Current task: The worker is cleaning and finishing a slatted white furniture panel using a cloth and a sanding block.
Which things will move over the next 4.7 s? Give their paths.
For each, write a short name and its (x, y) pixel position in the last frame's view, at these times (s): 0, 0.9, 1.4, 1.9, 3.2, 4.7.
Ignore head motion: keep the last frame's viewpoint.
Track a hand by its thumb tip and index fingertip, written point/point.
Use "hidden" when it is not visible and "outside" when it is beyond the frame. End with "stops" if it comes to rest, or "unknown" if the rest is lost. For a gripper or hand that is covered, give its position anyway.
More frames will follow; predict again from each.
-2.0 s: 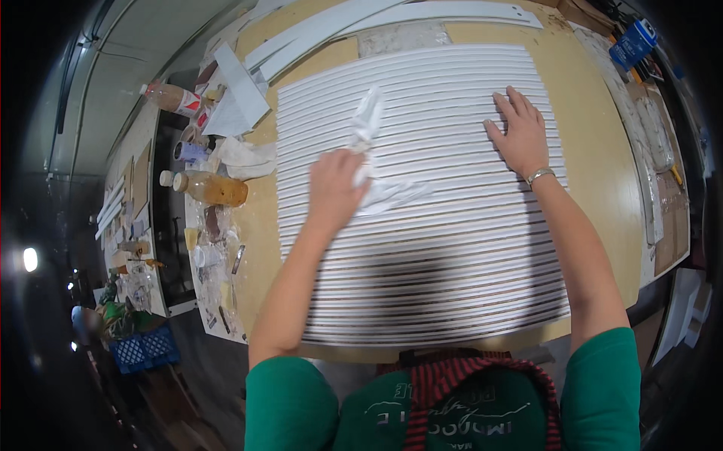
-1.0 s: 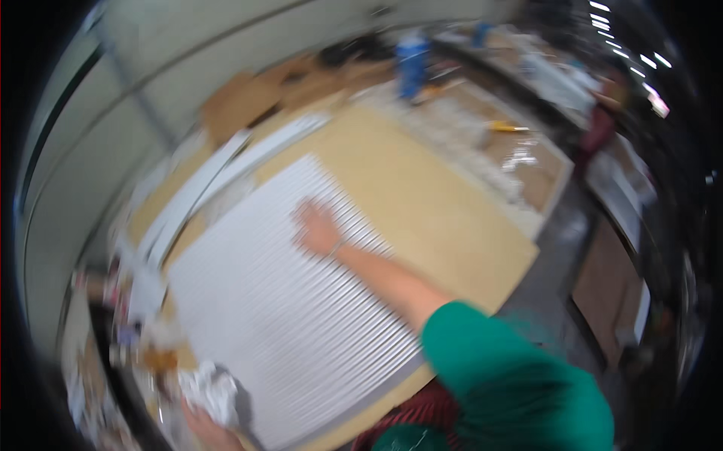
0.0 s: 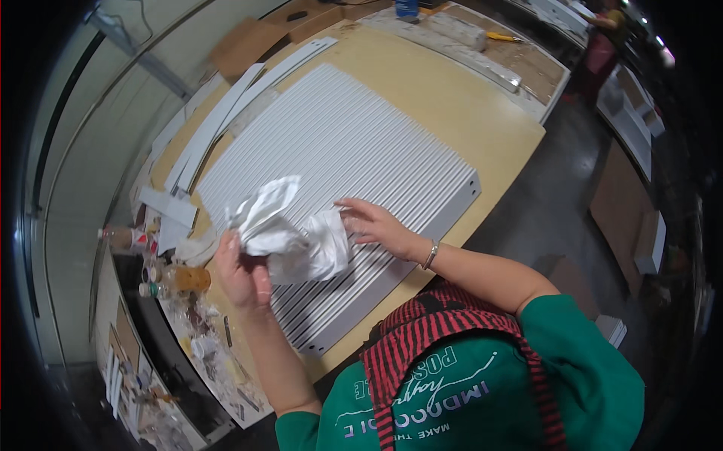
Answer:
white cleaning cloth: (288, 235) (381, 127) (322, 159) (281, 159) (355, 66) (342, 97)
left hand: (239, 234)/(247, 221) (381, 302)/(347, 270) (371, 302)/(340, 272) (255, 215)/(237, 208) (254, 221)/(236, 210) (252, 221)/(235, 212)
right hand: (347, 231)/(335, 222) (385, 137)/(373, 128) (337, 182)/(319, 173) (297, 170)/(282, 160) (342, 73)/(336, 68) (351, 100)/(347, 97)

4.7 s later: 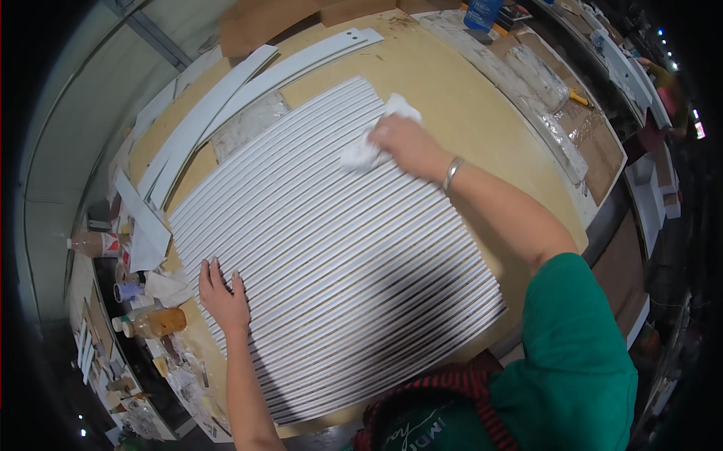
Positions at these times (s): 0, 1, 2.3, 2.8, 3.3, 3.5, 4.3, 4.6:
white cleaning cloth: (378, 135) (330, 280) (402, 350) (251, 422) (233, 420) (263, 387) (215, 393) (215, 393)
left hand: (234, 275)/(214, 259) (232, 266)/(212, 252) (380, 365)/(392, 347) (266, 424)/(254, 413) (243, 421)/(230, 412) (257, 403)/(248, 393) (224, 302)/(207, 288) (227, 191)/(207, 179)
right hand: (390, 143)/(386, 136) (343, 304)/(336, 301) (441, 350)/(438, 312) (435, 354)/(427, 310) (436, 351)/(429, 308) (439, 349)/(431, 310) (450, 369)/(460, 349) (454, 354)/(465, 337)

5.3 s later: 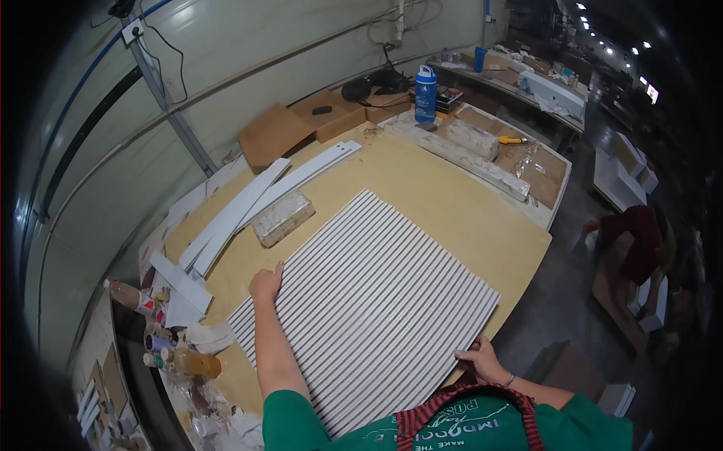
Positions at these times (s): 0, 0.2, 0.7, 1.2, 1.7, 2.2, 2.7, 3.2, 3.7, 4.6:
stack of white slats: (367, 310) (368, 318) (365, 356) (374, 372) (378, 367) (366, 334) (374, 313) (379, 309) (360, 303) (360, 314)
left hand: (281, 262)/(272, 281) (276, 283)/(269, 303) (266, 385)/(267, 403) (279, 423)/(280, 440) outside (442, 396)/(438, 396) (388, 350)/(388, 351) (323, 234)/(314, 243) (291, 244)/(284, 253) (284, 220)/(270, 214)
right hand: (457, 354)/(465, 339) (469, 347)/(472, 335) (465, 311)/(459, 299) (445, 298)/(433, 284) (357, 265)/(355, 266) (286, 263)/(282, 257) (465, 375)/(421, 360) (468, 370)/(436, 360) (461, 338)/(425, 334) (369, 187)/(363, 186)

